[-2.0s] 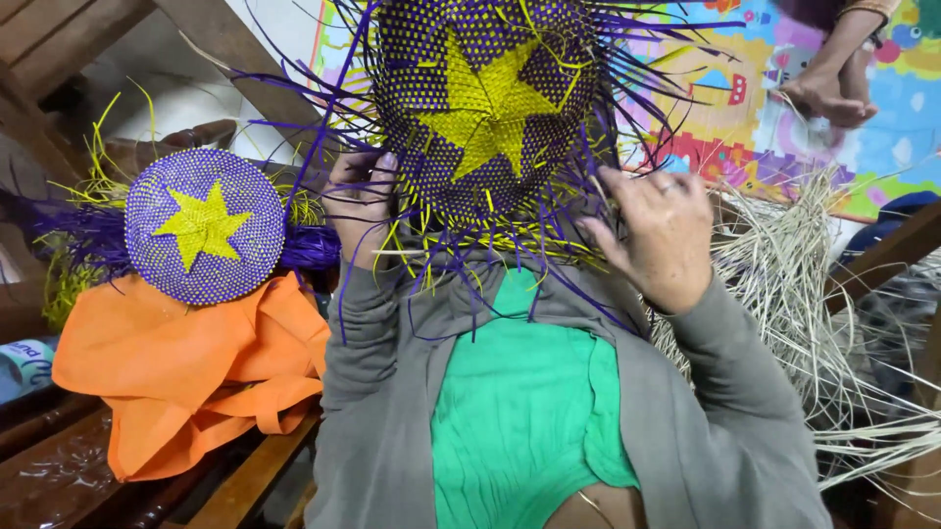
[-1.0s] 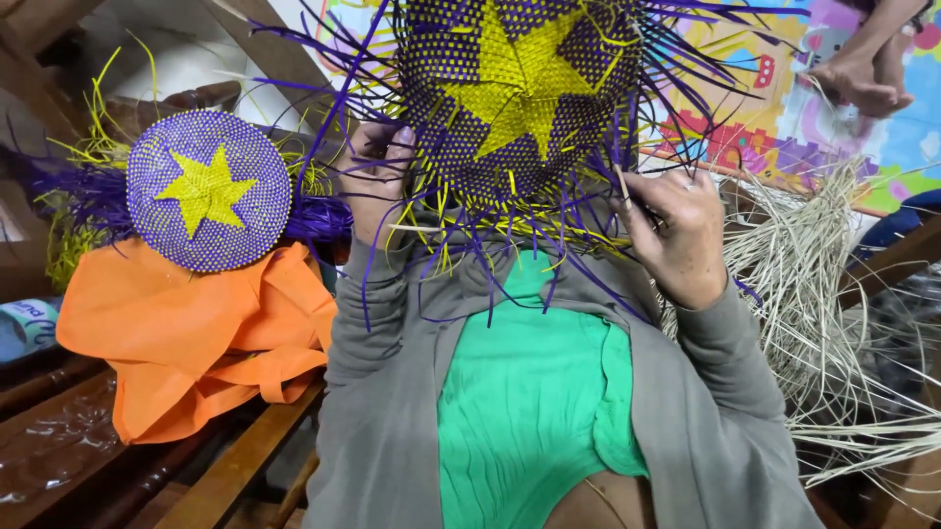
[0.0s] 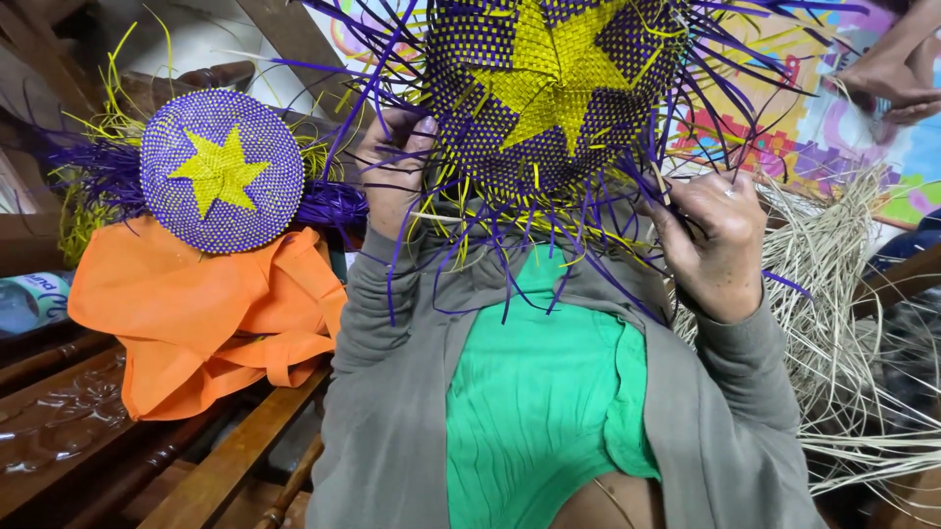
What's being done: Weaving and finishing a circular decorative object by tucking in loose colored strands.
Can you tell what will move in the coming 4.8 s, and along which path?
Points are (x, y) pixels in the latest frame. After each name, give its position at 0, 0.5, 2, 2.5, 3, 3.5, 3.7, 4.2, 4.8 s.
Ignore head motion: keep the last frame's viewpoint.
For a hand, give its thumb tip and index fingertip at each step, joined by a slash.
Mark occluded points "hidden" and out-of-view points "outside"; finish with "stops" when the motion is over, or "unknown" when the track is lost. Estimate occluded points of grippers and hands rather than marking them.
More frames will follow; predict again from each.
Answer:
dark purple woven disc with yellow star and loose strands: (553, 73) (554, 70) (547, 99) stops
left hand: (429, 122)/(422, 119) (431, 142)/(422, 126) (440, 154)/(435, 158) (430, 152)/(430, 152) (426, 150)/(427, 154) (435, 154)/(433, 153) (437, 153)/(437, 158) stops
right hand: (650, 201)/(655, 189) (661, 212)/(662, 188) (656, 222)/(670, 183) (661, 228)/(672, 193) (666, 227)/(674, 197) (669, 221)/(675, 195) (667, 220)/(673, 194) (665, 221)/(673, 196) (684, 229)/(700, 200)

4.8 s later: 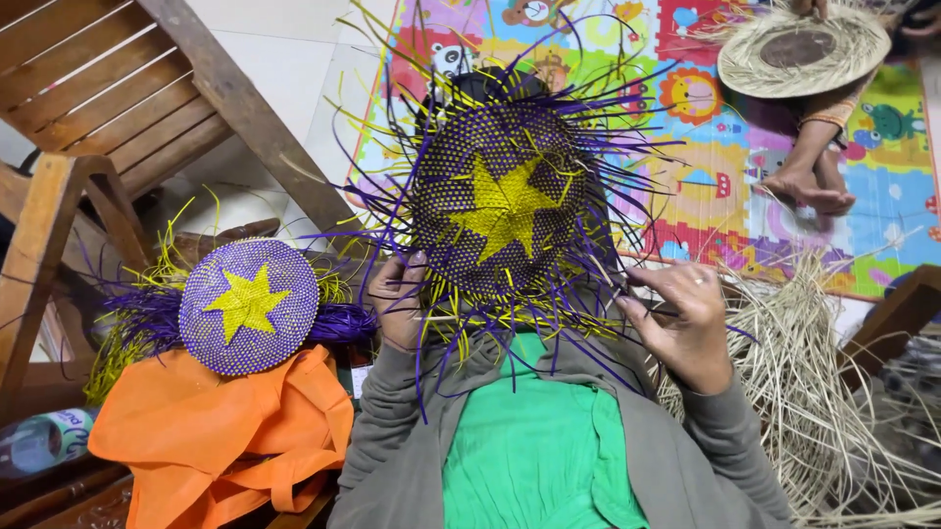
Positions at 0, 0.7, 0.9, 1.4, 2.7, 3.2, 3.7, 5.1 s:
dark purple woven disc with yellow star and loose strands: (501, 206) (501, 204) (503, 203) (499, 205) (505, 206) (506, 213) (503, 209) (523, 167)
left hand: (423, 256)/(423, 259) (422, 260)/(430, 261) (423, 261)/(432, 262) (425, 258)/(427, 263) (418, 264)/(424, 266) (417, 262)/(419, 265) (418, 261)/(420, 264) (449, 235)/(448, 229)
right hand: (624, 296)/(629, 272) outside outside outside (612, 148)/(624, 147) (614, 168)/(624, 165) (588, 194)/(587, 188) (458, 232)/(448, 221)

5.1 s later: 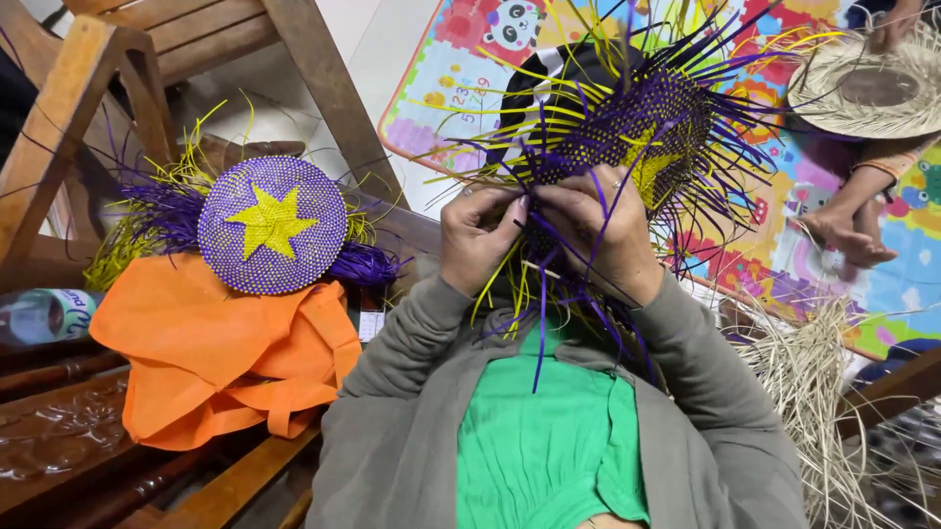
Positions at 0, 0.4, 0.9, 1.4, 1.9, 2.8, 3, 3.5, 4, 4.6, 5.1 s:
left hand: (525, 207)/(525, 201) (528, 215)/(528, 206) (525, 209)/(527, 205) (532, 214)/(533, 207) (538, 207)/(532, 202) (542, 205)/(529, 200) (541, 205)/(512, 157) (541, 204)/(529, 194) (544, 210)/(548, 195) (533, 199)/(529, 196) (525, 210)/(525, 206)
right hand: (543, 206)/(537, 192) (535, 211)/(527, 188) (530, 218)/(527, 186) (536, 220)/(537, 203) (531, 259)/(512, 235) (544, 217)/(544, 187) (545, 216)/(545, 188) (545, 217)/(542, 191) (559, 213)/(547, 201) (541, 246)/(529, 234) (506, 260)/(497, 243)

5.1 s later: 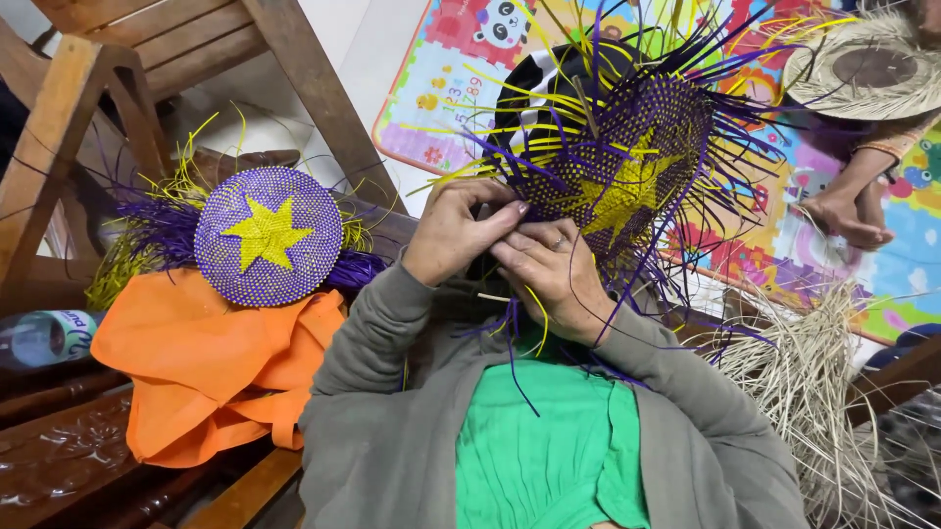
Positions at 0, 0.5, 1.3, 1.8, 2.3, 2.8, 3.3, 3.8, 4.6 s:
right hand: (498, 263)/(489, 246) (562, 232)/(554, 215) (531, 201)/(528, 186) (544, 231)/(530, 219) (543, 200)/(537, 191) (545, 221)/(539, 217) (544, 208)/(531, 193) (564, 193)/(561, 188) (496, 266)/(491, 264)

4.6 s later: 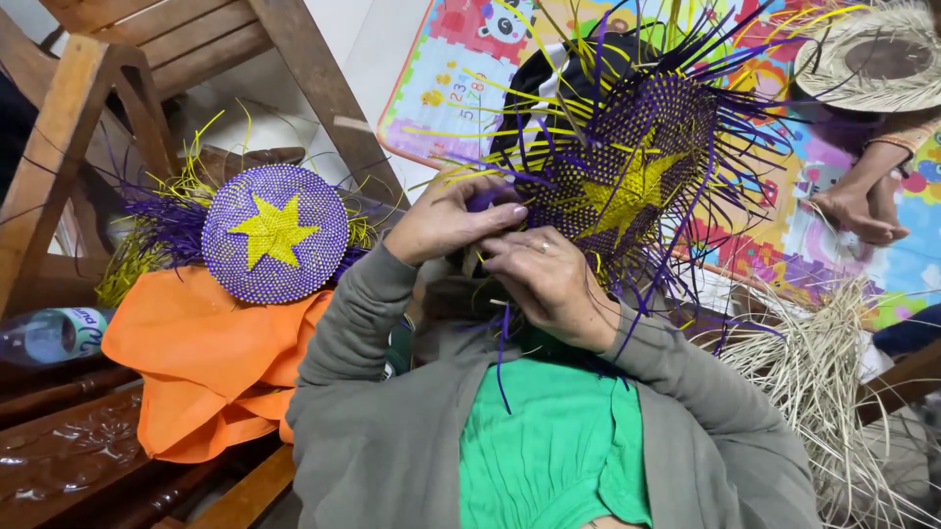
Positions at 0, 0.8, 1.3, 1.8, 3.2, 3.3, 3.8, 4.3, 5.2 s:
right hand: (493, 266)/(488, 264) (534, 205)/(522, 201) (527, 191)/(529, 184) (543, 199)/(527, 197) (554, 200)/(545, 199) (568, 203)/(563, 202) (505, 272)/(493, 262) (494, 270)/(483, 259) (526, 212)/(521, 195)

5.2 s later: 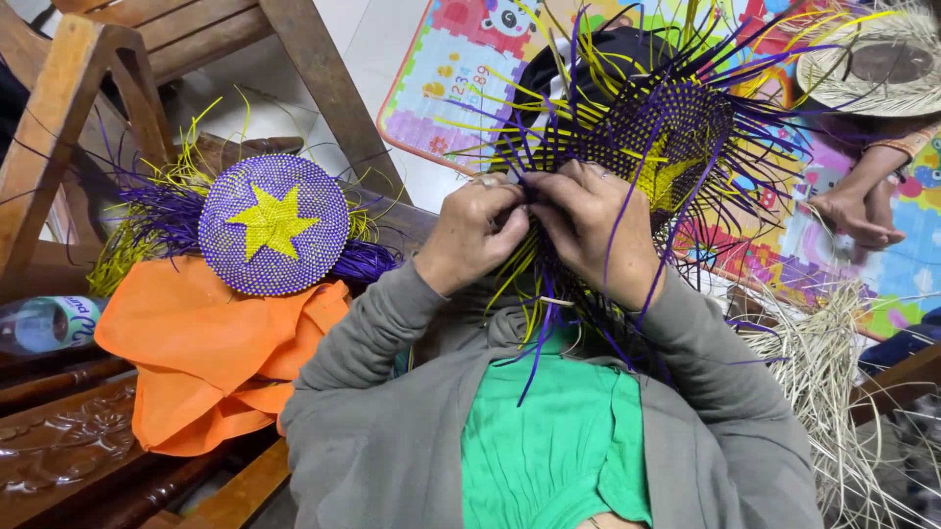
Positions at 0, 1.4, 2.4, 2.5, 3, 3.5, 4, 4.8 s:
left hand: (529, 208)/(524, 212) (528, 198)/(532, 213) (511, 191)/(519, 198) (509, 192)/(520, 198) (523, 208)/(528, 201) (531, 203)/(525, 207) (525, 210)/(526, 203) (524, 205)/(524, 204)
right hand: (536, 206)/(532, 188) (546, 227)/(531, 213) (549, 217)/(534, 203) (549, 217)/(536, 203) (552, 217)/(537, 204) (552, 222)/(542, 212) (554, 213)/(541, 199) (589, 209)/(587, 200)

